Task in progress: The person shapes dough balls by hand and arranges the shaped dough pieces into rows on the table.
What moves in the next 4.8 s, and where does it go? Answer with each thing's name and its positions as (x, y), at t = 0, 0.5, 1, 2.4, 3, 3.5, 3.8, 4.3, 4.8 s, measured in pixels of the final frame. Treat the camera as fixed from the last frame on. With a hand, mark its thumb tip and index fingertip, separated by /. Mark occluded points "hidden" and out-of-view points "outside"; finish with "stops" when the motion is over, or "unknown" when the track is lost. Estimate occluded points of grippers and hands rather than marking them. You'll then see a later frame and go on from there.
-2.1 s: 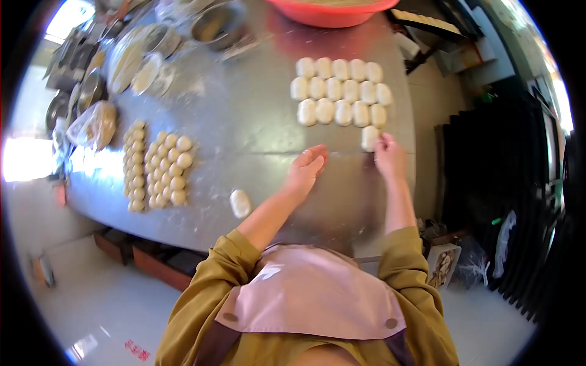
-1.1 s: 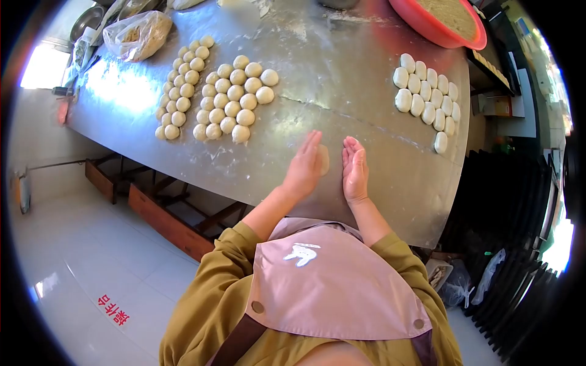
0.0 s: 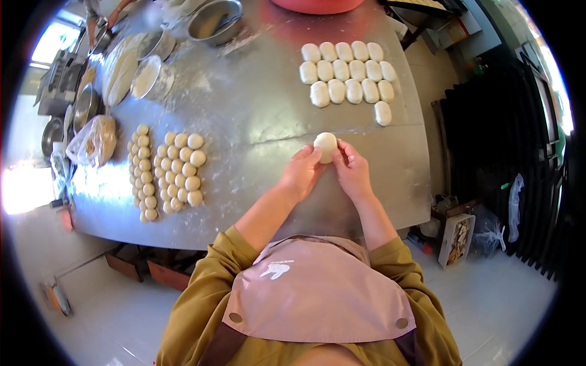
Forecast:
white dough piece: (325, 146) (366, 117) stops
white dough ball: (195, 198) (195, 198) (195, 198) (195, 198) (196, 197) (271, 191) (273, 187) hidden hidden
white dough ball: (168, 207) (168, 207) (168, 207) (168, 207) (169, 208) (228, 204) (241, 194) hidden hidden
left hand: (317, 145)/(324, 141) (366, 113)/(360, 112) (368, 121)/(353, 114) (234, 193)/(224, 176) (173, 212)/(161, 205) (231, 213)/(223, 198) (248, 197)/(242, 193) (250, 197)/(241, 185) (247, 194)/(249, 185)
right hand: (333, 150)/(333, 139) (392, 124)/(402, 115) (393, 122)/(401, 114) (298, 143)/(301, 119) (198, 211)/(189, 202) (264, 199)/(264, 188) (264, 189)/(268, 181) (263, 192)/(262, 177) (259, 188)/(258, 179)

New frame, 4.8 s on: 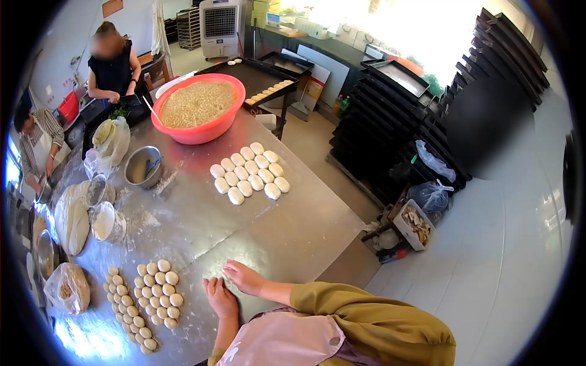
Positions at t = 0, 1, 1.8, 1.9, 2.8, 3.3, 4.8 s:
white dough ball: hidden (243, 277) (243, 279) (243, 280) (242, 272) (242, 276) (259, 197)
left hand: (222, 287)/(220, 280) (209, 265)/(192, 260) (213, 271)/(199, 263) (211, 271)/(199, 264) (239, 273)/(228, 261) (244, 276)/(234, 264) (257, 201)/(250, 203)
right hand: (228, 276)/(224, 270) (212, 257)/(213, 241) (215, 262)/(213, 250) (216, 258)/(214, 248) (255, 239)/(243, 241) (254, 261)/(250, 255) (268, 198)/(268, 193)

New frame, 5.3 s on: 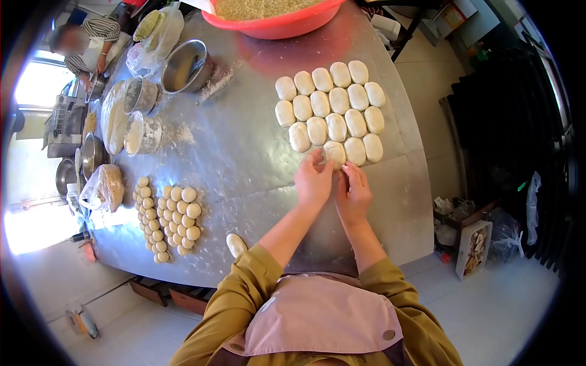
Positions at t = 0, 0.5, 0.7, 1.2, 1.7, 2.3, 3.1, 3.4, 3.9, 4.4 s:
white dough ball: (236, 245) (236, 245) (236, 245) (236, 245) (236, 244) (241, 247) (292, 200) (314, 161) (319, 165) (316, 159)
left hand: (328, 162)/(318, 151) (321, 164)/(316, 150) (278, 194)/(275, 183) (208, 253)/(209, 237) (224, 244)/(217, 230) (235, 252)/(232, 241) (276, 205)/(284, 198) (305, 166)/(310, 162) (308, 167)/(304, 159) (306, 160)/(306, 152)
right hand: (342, 173)/(346, 167) (342, 182)/(349, 168) (319, 172)/(329, 149) (233, 250)/(228, 227) (250, 237)/(246, 221) (249, 245)/(251, 233) (289, 213)/(293, 202) (311, 168)/(314, 164) (326, 177)/(327, 171) (326, 171)/(324, 174)

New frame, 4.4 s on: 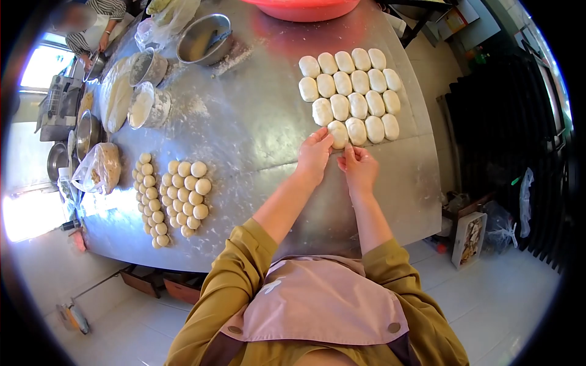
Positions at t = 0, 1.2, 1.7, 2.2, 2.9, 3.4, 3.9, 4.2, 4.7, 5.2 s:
white dough ball: (187, 231) (187, 231) (187, 231) (187, 231) (191, 233) (203, 237) hidden hidden hidden hidden
white dough ball: (201, 211) (201, 211) (201, 211) (201, 211) (195, 199) (219, 213) (265, 213) hidden hidden hidden
left hand: (331, 133)/(328, 128) (288, 178)/(294, 176) (247, 232)/(253, 225) (210, 248)/(182, 243) (192, 237)/(179, 232) (204, 241)/(194, 235) (241, 231)/(237, 227) (253, 218)/(249, 210) (250, 216)/(252, 209) (248, 218)/(246, 207)
right hand: (348, 145)/(345, 149) (307, 141)/(318, 113) (125, 317)/(79, 321) (229, 245)/(214, 234) (198, 222)/(187, 213) (213, 225)/(211, 214) (258, 220)/(256, 213) (270, 213)/(267, 204) (264, 212)/(258, 206) (261, 212)/(259, 201)

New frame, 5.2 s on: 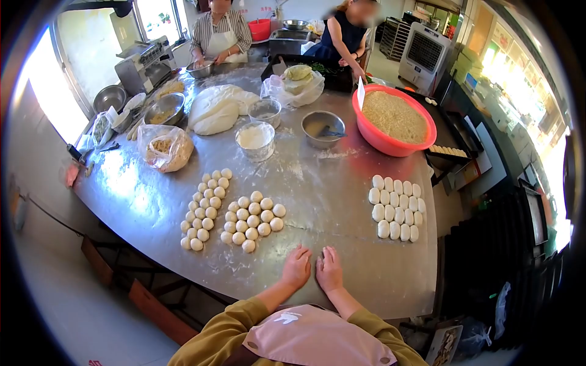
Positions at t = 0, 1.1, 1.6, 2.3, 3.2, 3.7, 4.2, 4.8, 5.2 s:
white dough ball: hidden hidden hidden hidden (300, 262) (304, 265) (299, 266) (351, 228) (363, 229)
left hand: (307, 260)/(310, 251) (310, 262)/(307, 245) (311, 261)/(307, 244) (314, 233)/(307, 218) (295, 247)/(296, 237) (301, 260)/(305, 248) (299, 265)/(303, 261) (353, 228)/(347, 223) (364, 228)/(360, 227)
right hand: (322, 258)/(324, 250) (319, 260)/(320, 250) (316, 258)/(319, 249) (320, 234)/(329, 224) (342, 249)/(336, 241) (332, 256)/(332, 247) (328, 262)/(328, 254) (356, 228)/(356, 223) (369, 226)/(374, 220)

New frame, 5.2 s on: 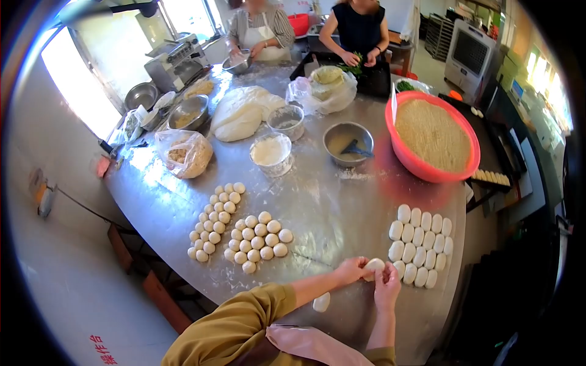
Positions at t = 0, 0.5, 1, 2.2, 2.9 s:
left hand: (373, 269)/(372, 265) (382, 263)/(375, 256) (384, 263)/(378, 255) (378, 271)/(373, 262) (381, 261)/(377, 256)
right hand: (379, 269)/(387, 262) (394, 296)/(400, 291) (396, 295)/(402, 290) (383, 279)/(390, 275) (385, 284)/(389, 280)

